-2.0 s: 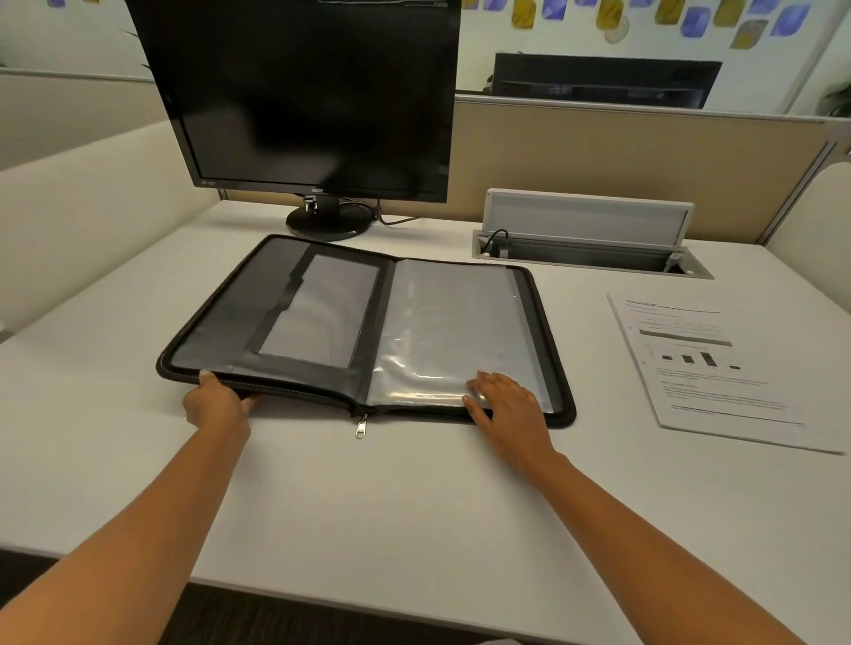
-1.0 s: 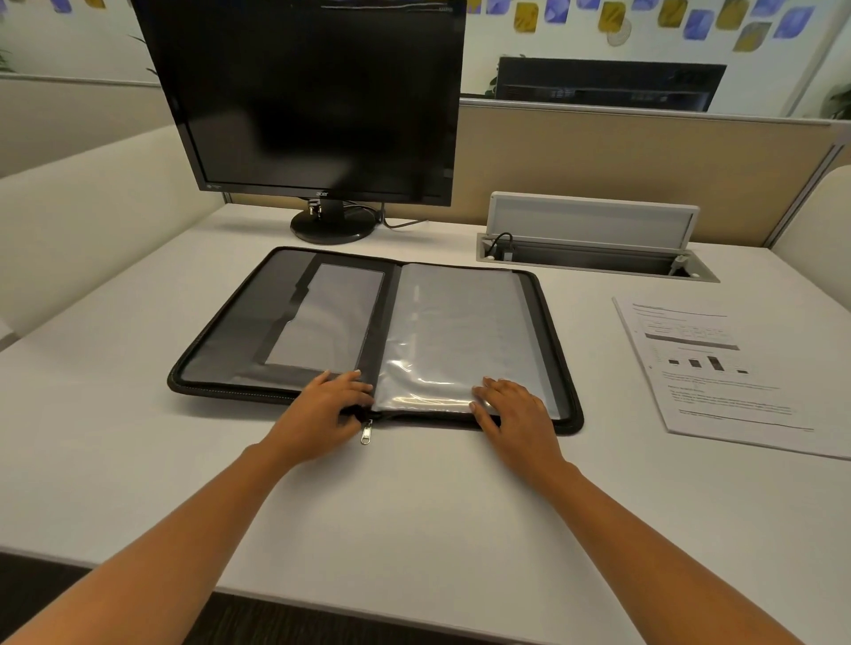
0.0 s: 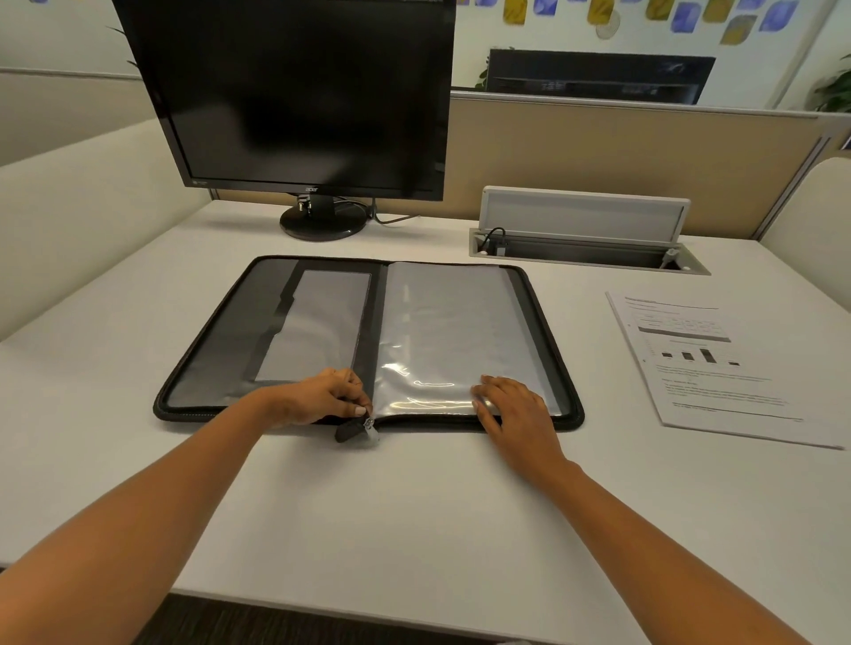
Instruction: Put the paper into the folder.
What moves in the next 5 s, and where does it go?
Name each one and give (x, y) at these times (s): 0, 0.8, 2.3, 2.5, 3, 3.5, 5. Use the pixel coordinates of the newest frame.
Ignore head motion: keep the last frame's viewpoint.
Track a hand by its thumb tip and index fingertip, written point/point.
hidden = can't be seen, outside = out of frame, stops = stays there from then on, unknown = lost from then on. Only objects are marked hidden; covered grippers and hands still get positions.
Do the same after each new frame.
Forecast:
blue and black zip folder: (372, 338) (373, 340) (389, 344) stops
printed paper sheets: (711, 363) (711, 363) (711, 363) (711, 363) (709, 361) (706, 369) (516, 250)
left hand: (363, 413)/(368, 422) (384, 410)/(391, 376) (471, 377)/(472, 360) (593, 363)/(585, 355) (690, 343)/(642, 344) (656, 352)/(642, 354) (463, 295)/(458, 302)
right hand: (478, 401)/(473, 388) (449, 406)/(450, 399) (605, 397)/(605, 395) (686, 394)/(685, 395) (762, 382)/(796, 376) (758, 382)/(778, 382) (564, 284)/(563, 275)

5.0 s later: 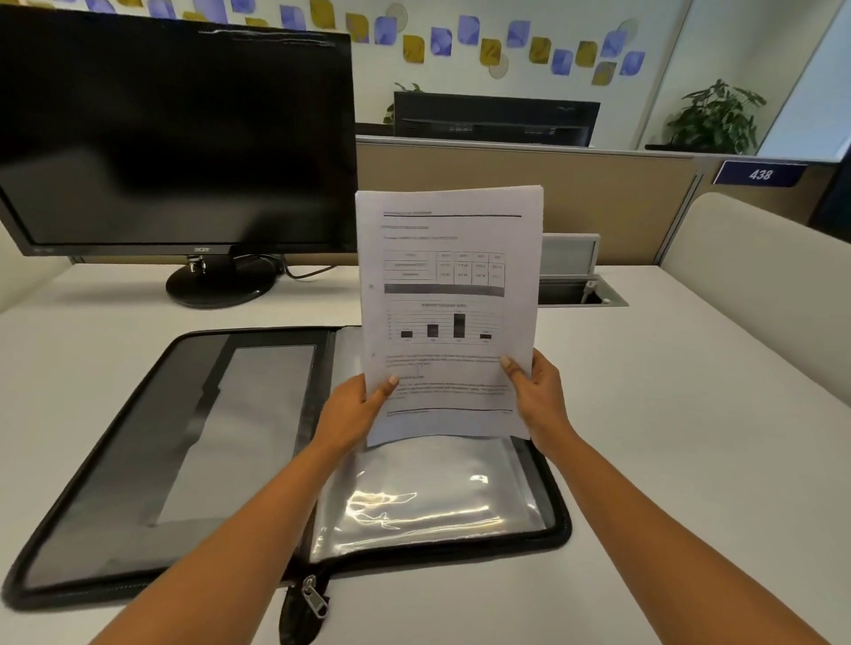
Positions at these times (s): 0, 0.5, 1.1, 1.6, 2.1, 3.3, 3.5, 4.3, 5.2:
printed paper sheets: (448, 317) (491, 296) (477, 270) (468, 246) (454, 246) (408, 234) (398, 249) (430, 285) (418, 308)
left hand: (395, 374)/(390, 376) (399, 447)/(381, 400) (379, 404)/(382, 387) (387, 376)/(378, 359) (372, 375)/(377, 362) (397, 358)/(404, 353) (393, 359)/(399, 350) (364, 361)/(373, 347) (349, 356)/(353, 342)
right hand: (505, 351)/(501, 339) (525, 341)/(527, 332) (502, 317)/(506, 307) (491, 294)/(492, 287) (470, 294)/(472, 285) (421, 277)/(424, 266) (419, 289)/(419, 278) (455, 313)/(448, 302) (447, 320)/(446, 315)

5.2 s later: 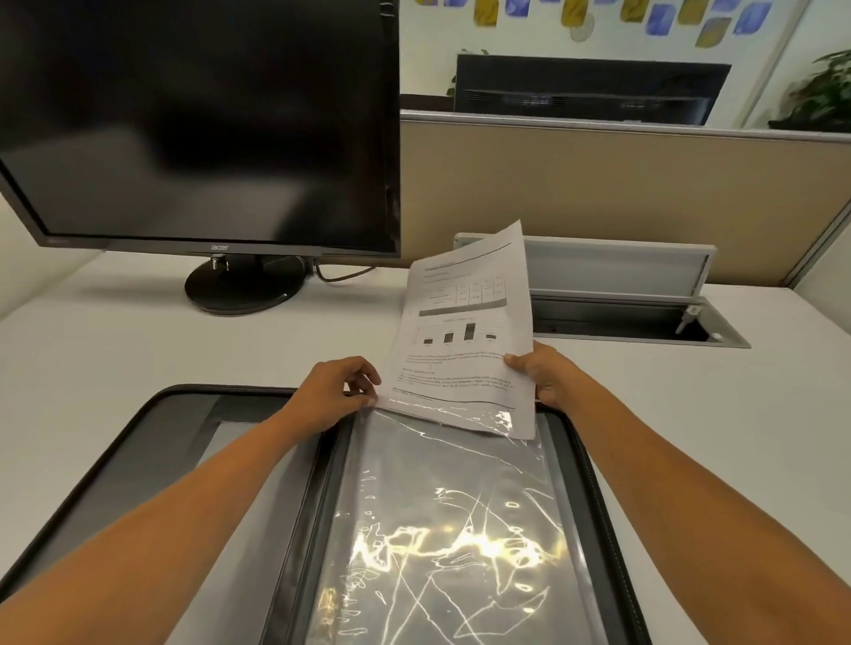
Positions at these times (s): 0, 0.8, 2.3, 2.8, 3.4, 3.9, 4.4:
printed paper sheets: (464, 338) (444, 344) (446, 365) (446, 397) (441, 410) (450, 446) (447, 483)
left hand: (372, 400)/(377, 385) (372, 359)/(364, 358) (404, 368)/(400, 362) (377, 347)/(387, 345) (378, 325)/(385, 332) (383, 345)/(388, 326) (383, 354)/(387, 352)
right hand: (501, 358)/(500, 347) (490, 369)/(482, 359) (494, 356)/(491, 342) (489, 354)/(485, 351) (500, 340)/(490, 347) (511, 333)/(510, 322) (492, 353)/(493, 355)

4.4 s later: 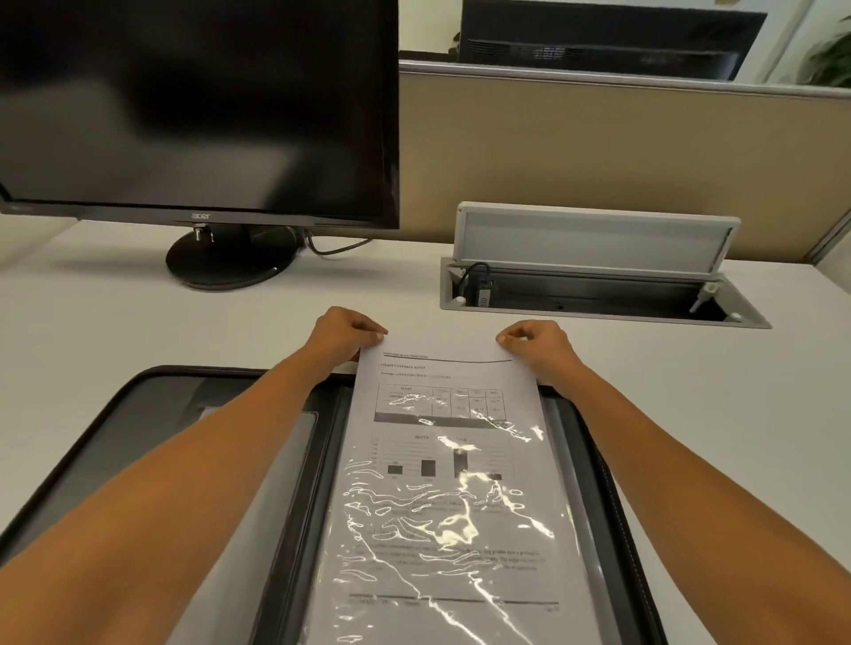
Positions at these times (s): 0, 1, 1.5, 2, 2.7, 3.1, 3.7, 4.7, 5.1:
blue and black zip folder: (306, 512) (306, 512) (306, 512) (306, 512) (306, 512) (306, 512) (306, 512) (370, 483) (368, 480)
printed paper sheets: (449, 472) (457, 560) (454, 618) (458, 619) (494, 546) stops
left hand: (381, 334)/(384, 332) (453, 498)/(431, 430) (469, 535)/(437, 448) (471, 525)/(440, 445) (445, 559)/(414, 474) outside/(363, 540) (442, 549)/(414, 463) (117, 524)/(54, 516) (89, 495)/(50, 511)
right hand: (499, 333)/(499, 335) (442, 368)/(476, 389) (428, 387)/(472, 414) (411, 389)/(452, 411) (455, 478)/(457, 435) (476, 610)/(498, 526) (517, 575)/(535, 501) (569, 553)/(583, 508) (573, 559)/(580, 506)

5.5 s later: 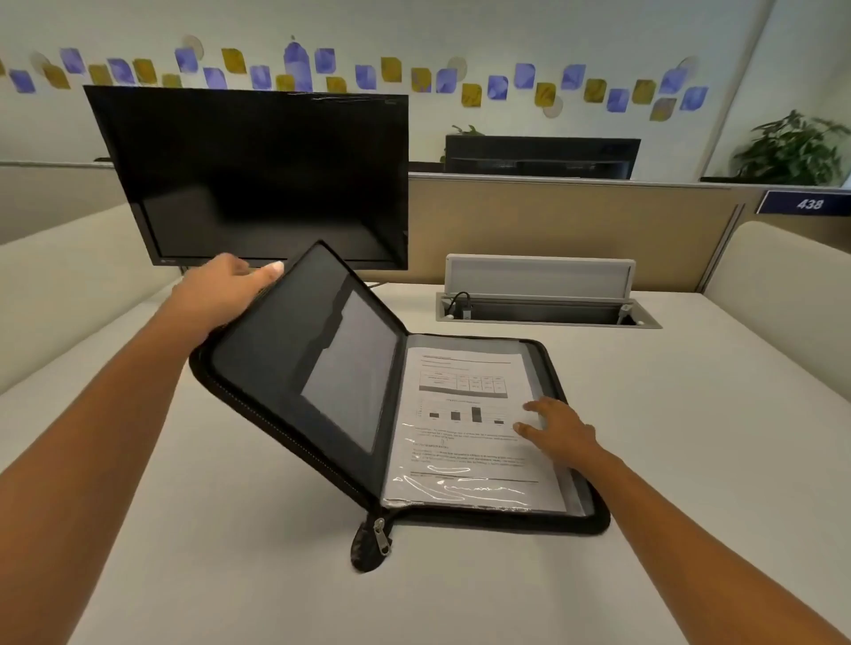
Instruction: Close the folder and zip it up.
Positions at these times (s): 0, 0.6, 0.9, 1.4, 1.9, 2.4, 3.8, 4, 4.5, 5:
blue and black zip folder: (396, 406) (528, 408) (528, 423) (508, 429) (496, 432) (475, 431) (477, 432) (478, 431) (482, 429) (488, 423)
left hand: (281, 261)/(248, 267) (503, 414)/(497, 409) (448, 470)/(436, 446) (390, 533)/(386, 507) (370, 536)/(385, 517) (367, 531)/(395, 513) (361, 515)/(364, 503) (361, 513)/(365, 501) (457, 496)/(463, 452) (471, 474)/(485, 440)
right hand: (512, 424)/(523, 404) (567, 340)/(533, 357) (572, 432)/(574, 426) (569, 456)/(590, 446) (442, 510)/(445, 514) (365, 547)/(394, 539) (463, 511)/(476, 546) (462, 509)/(475, 545) (455, 509)/(459, 521) (458, 522)/(463, 517)

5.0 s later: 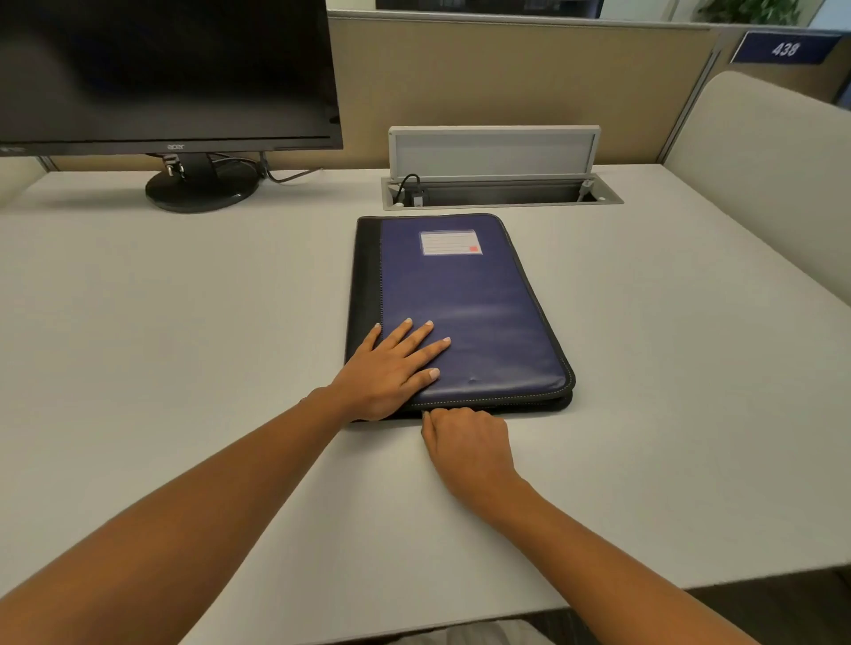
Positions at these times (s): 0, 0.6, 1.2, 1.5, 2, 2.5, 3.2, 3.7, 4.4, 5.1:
left hand: (435, 368)/(447, 333) (413, 409)/(437, 348) (407, 407)/(435, 350) (408, 408)/(435, 350) (450, 400)/(445, 341) (444, 398)/(440, 345) (450, 398)/(443, 343) (445, 395)/(441, 341) (445, 396)/(441, 342) (421, 409)/(419, 347)
right hand: (424, 416)/(429, 411) (424, 417)/(426, 415) (453, 405)/(458, 417) (457, 404)/(462, 420) (444, 408)/(446, 412) (466, 402)/(468, 416) (447, 418)/(448, 412) (505, 404)/(511, 435) (484, 414)/(485, 426) (552, 406)/(582, 442)

